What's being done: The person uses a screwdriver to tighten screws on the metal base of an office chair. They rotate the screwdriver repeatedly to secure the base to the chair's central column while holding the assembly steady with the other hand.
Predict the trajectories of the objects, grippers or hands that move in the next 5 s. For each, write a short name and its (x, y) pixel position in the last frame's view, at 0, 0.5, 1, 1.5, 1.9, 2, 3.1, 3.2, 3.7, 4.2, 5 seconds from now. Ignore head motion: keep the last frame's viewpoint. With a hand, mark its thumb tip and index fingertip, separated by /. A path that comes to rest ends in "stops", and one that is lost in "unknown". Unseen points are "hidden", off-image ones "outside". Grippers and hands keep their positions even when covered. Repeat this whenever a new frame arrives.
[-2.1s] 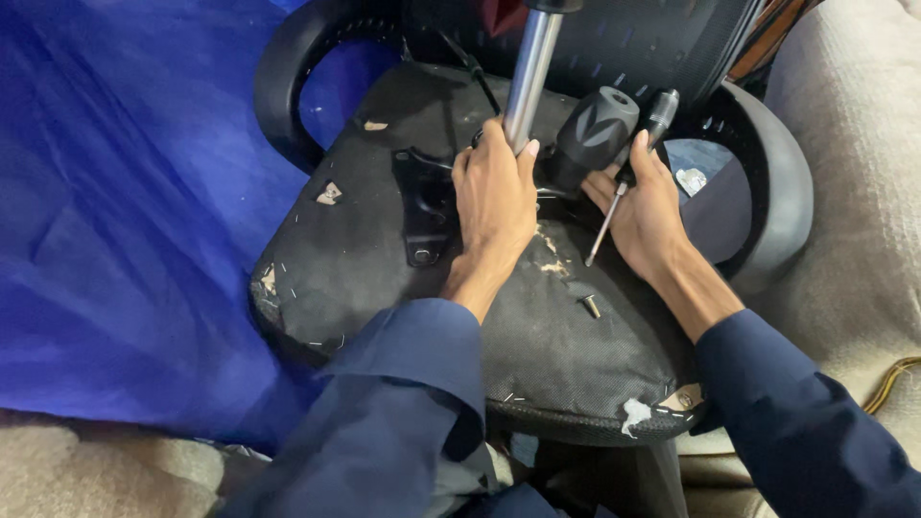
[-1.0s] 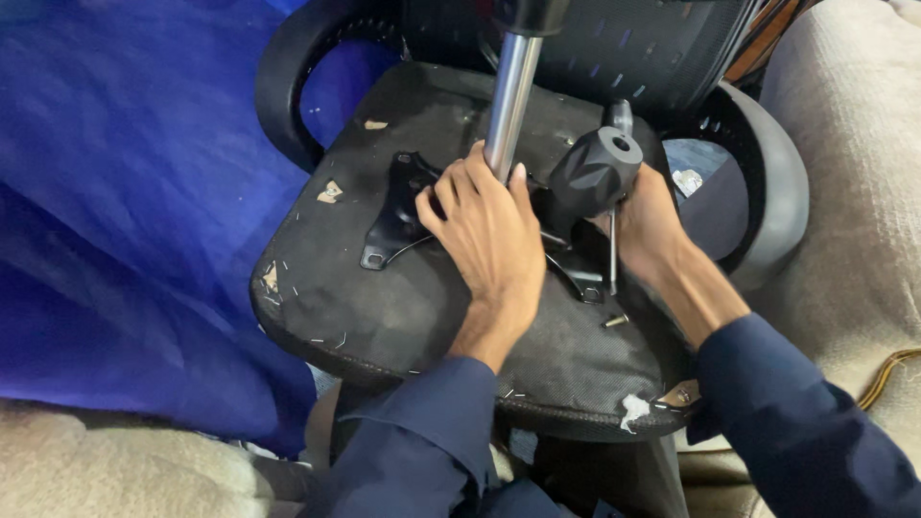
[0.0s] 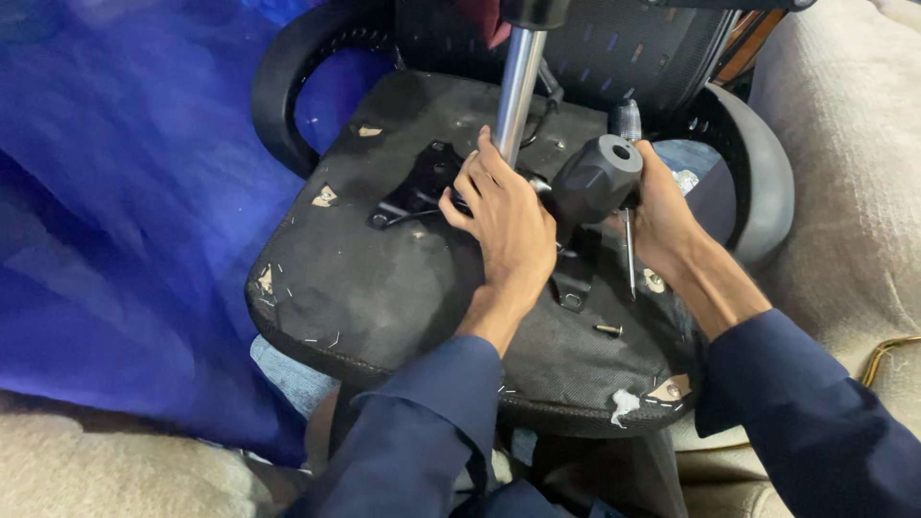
black-handled screwdriver: (627, 199) (628, 207) (624, 212) (620, 218) (616, 223) (618, 224) (663, 221) (663, 217) (665, 221) (620, 223) (624, 216)
small brass screw: (609, 329) (609, 329) (609, 329) (609, 329) (609, 329) (609, 329) (560, 302) (558, 295) (549, 292) stops
left hand: (535, 206)/(481, 134) (522, 183)/(491, 124) (520, 172)/(481, 151) (519, 169)/(488, 152) (518, 170)/(485, 151) (522, 169)/(488, 147) (508, 161)/(475, 140) (506, 172)/(473, 143) (494, 227)/(477, 219) (502, 233)/(493, 248) (523, 235)/(516, 253)
right hand: (630, 146)/(601, 162) (626, 160)/(587, 175) (622, 165)/(590, 178) (623, 172)/(590, 178) (621, 175)/(590, 180) (623, 177)/(593, 182) (718, 183)/(656, 190) (721, 183)/(660, 189) (722, 186)/(672, 194) (561, 209)/(588, 208) (586, 188)/(588, 193)

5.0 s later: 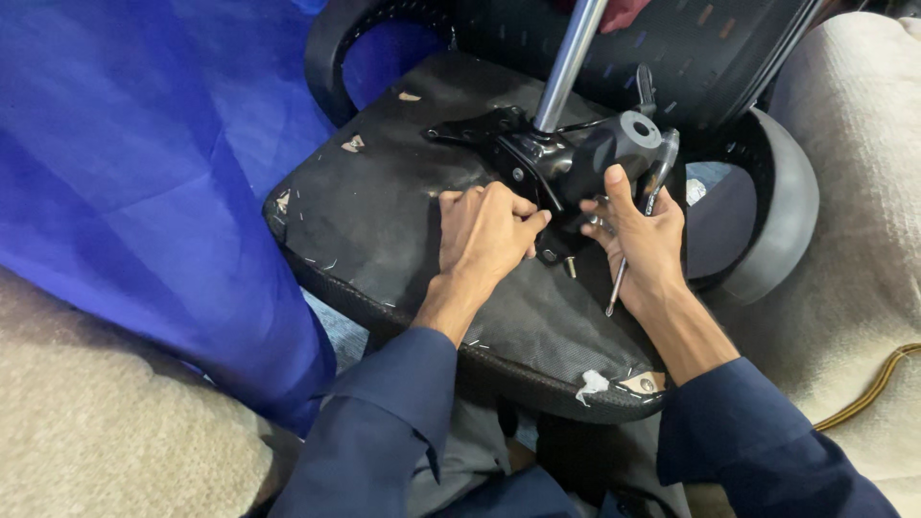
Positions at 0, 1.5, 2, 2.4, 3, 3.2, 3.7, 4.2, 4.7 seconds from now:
black-handled screwdriver: (648, 204) (645, 181) (647, 183) (651, 188) (649, 197) (643, 194) (632, 193) (622, 161) (625, 160)
left hand: (549, 213)/(539, 231) (543, 217)/(530, 208) (538, 223)/(530, 212) (540, 224)/(516, 201) (519, 222)/(517, 185) (496, 216)/(503, 169) (483, 209)/(495, 160) (579, 216)/(525, 147) (564, 198)/(525, 159)
right hand: (615, 172)/(615, 180) (601, 163)/(610, 156) (599, 163)/(608, 156) (603, 170)/(611, 162) (667, 145)/(626, 173) (645, 151)/(608, 173) (617, 155)/(601, 177) (598, 156)/(583, 153) (601, 157)/(595, 136)

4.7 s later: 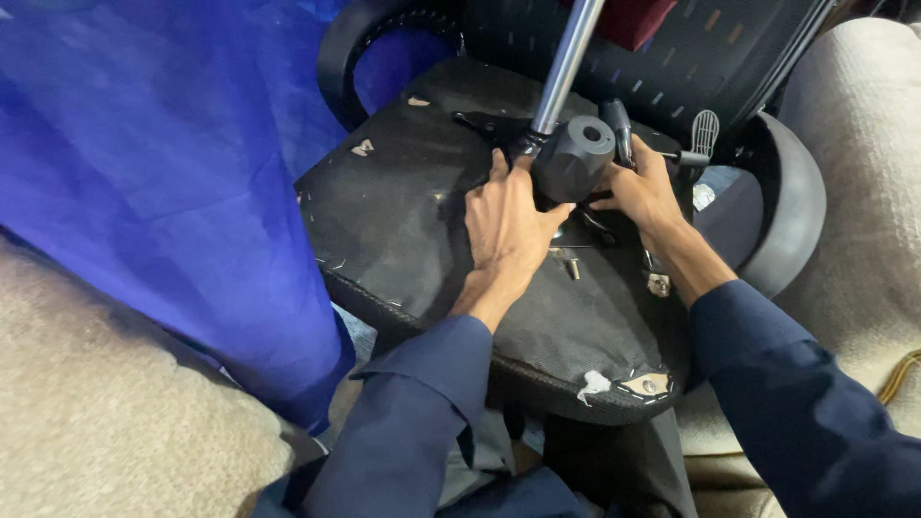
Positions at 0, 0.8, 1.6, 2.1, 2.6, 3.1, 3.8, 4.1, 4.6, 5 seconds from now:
black-handled screwdriver: (629, 165) (622, 175) (616, 183) (600, 222) (613, 196) (631, 231) (609, 231) (609, 234) (643, 212) (662, 209)
black metal chair base with chrome column: (538, 155) (519, 155) (519, 154) (519, 155) (520, 151) (520, 152) (518, 153) (519, 153) (534, 157) (553, 160)
small brass screw: (574, 268) (574, 268) (574, 268) (574, 268) (574, 268) (574, 268) (564, 255) (565, 251) (602, 193) (629, 183)
left hand: (569, 203)/(530, 164) (524, 201)/(496, 159) (542, 184)/(494, 130) (532, 192)/(494, 137) (534, 199)/(502, 149) (535, 197)/(502, 148) (528, 194)/(500, 151) (530, 196)/(497, 147) (560, 202)/(520, 143) (551, 210)/(551, 150)
right hand: (605, 163)/(599, 141) (589, 165)/(584, 161) (582, 179)/(589, 156) (555, 255)/(567, 223) (570, 202)/(579, 202) (586, 265)/(604, 252) (574, 262)/(582, 243) (575, 256)/(583, 238) (610, 186)/(605, 204) (640, 176)/(630, 192)

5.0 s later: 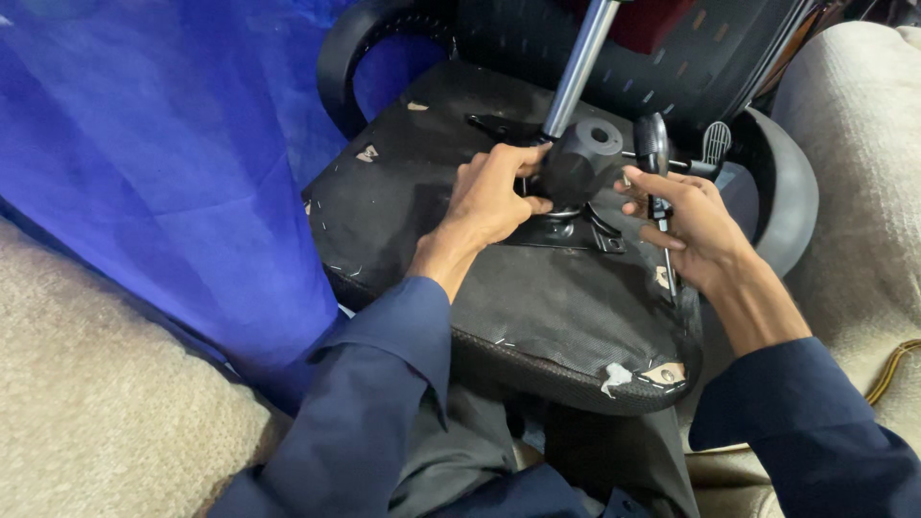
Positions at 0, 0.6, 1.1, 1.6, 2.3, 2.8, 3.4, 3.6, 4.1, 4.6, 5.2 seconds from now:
black-handled screwdriver: (658, 204) (665, 198) (606, 239) (641, 232) (637, 237) (632, 235) (622, 242) (616, 246) (626, 245) (649, 172) (631, 161)
black metal chair base with chrome column: (551, 158) (572, 155) (573, 160) (577, 159) (588, 158) stops
small brass screw: (626, 180) (593, 205) (590, 218) (587, 230) (579, 236) (578, 237) hidden hidden hidden hidden hidden
left hand: (550, 207)/(549, 149) (572, 198)/(571, 163) (552, 208)/(577, 174) (547, 216)/(552, 190) (562, 219)/(562, 210) (565, 226)/(566, 213) (551, 211)/(563, 207) (550, 229)/(570, 215) (565, 253)/(564, 232) (574, 252)/(568, 231) (597, 276)/(580, 246)
right hand: (636, 173)/(626, 189) (604, 203)/(610, 196) (560, 244)/(564, 228) (595, 232)/(602, 222) (592, 238)/(599, 228) (591, 238)/(597, 224) (581, 249)/(585, 225) (577, 254)/(580, 234) (587, 250)/(583, 230) (612, 142)/(600, 166) (642, 141)/(631, 125)

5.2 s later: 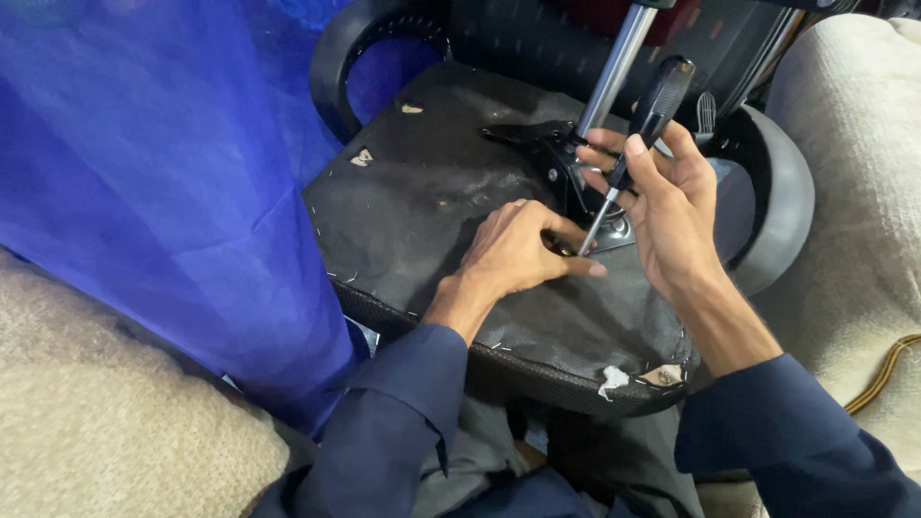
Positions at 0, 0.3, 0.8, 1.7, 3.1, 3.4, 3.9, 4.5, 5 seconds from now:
black-handled screwdriver: (627, 161) (643, 159) (647, 159) (633, 156) (635, 153) (642, 157) (628, 151) (612, 142) (613, 146)
left hand: (594, 277)/(576, 247) (583, 250)/(577, 232) (587, 237)/(581, 226) (582, 247)/(588, 225) (602, 200)/(610, 200) (608, 209)/(601, 199) (606, 199)/(604, 193) (602, 190)/(603, 191) (602, 190)/(606, 179)
right hand: (638, 140)/(627, 124) (654, 133)/(660, 118) (643, 140)/(658, 123) (632, 154)/(643, 119) (651, 156)/(686, 98) (632, 160)/(660, 131) (632, 147)/(650, 103) (611, 138)/(602, 102) (619, 140)/(621, 91)

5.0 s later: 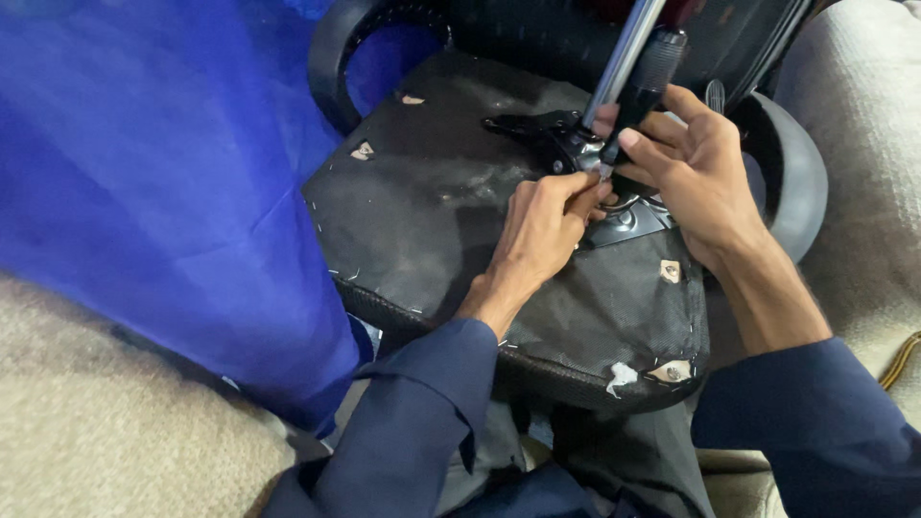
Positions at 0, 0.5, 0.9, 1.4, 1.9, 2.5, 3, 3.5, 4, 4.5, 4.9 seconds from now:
black-handled screwdriver: (622, 138) (621, 137) (622, 136) (627, 137) (636, 139) (641, 148) (627, 144) (634, 145) (645, 153) (626, 151) (638, 150)
left hand: (609, 184)/(613, 173) (608, 182)/(611, 172) (609, 193)/(601, 186) (618, 195)/(605, 185) (633, 188)/(602, 173) (612, 183)/(620, 173) (604, 174)/(621, 174) (604, 186)/(604, 186) (607, 218)/(608, 205) (601, 215)/(597, 206) (601, 210)/(602, 203)
right hand: (627, 132)/(629, 82) (624, 130)/(622, 86) (614, 133)/(628, 106) (618, 137)/(637, 100) (627, 140)/(649, 99) (647, 143)/(646, 99) (635, 173)/(623, 172) (617, 175)/(603, 161) (620, 181)/(603, 160) (605, 193)/(610, 182) (615, 188)/(604, 172)

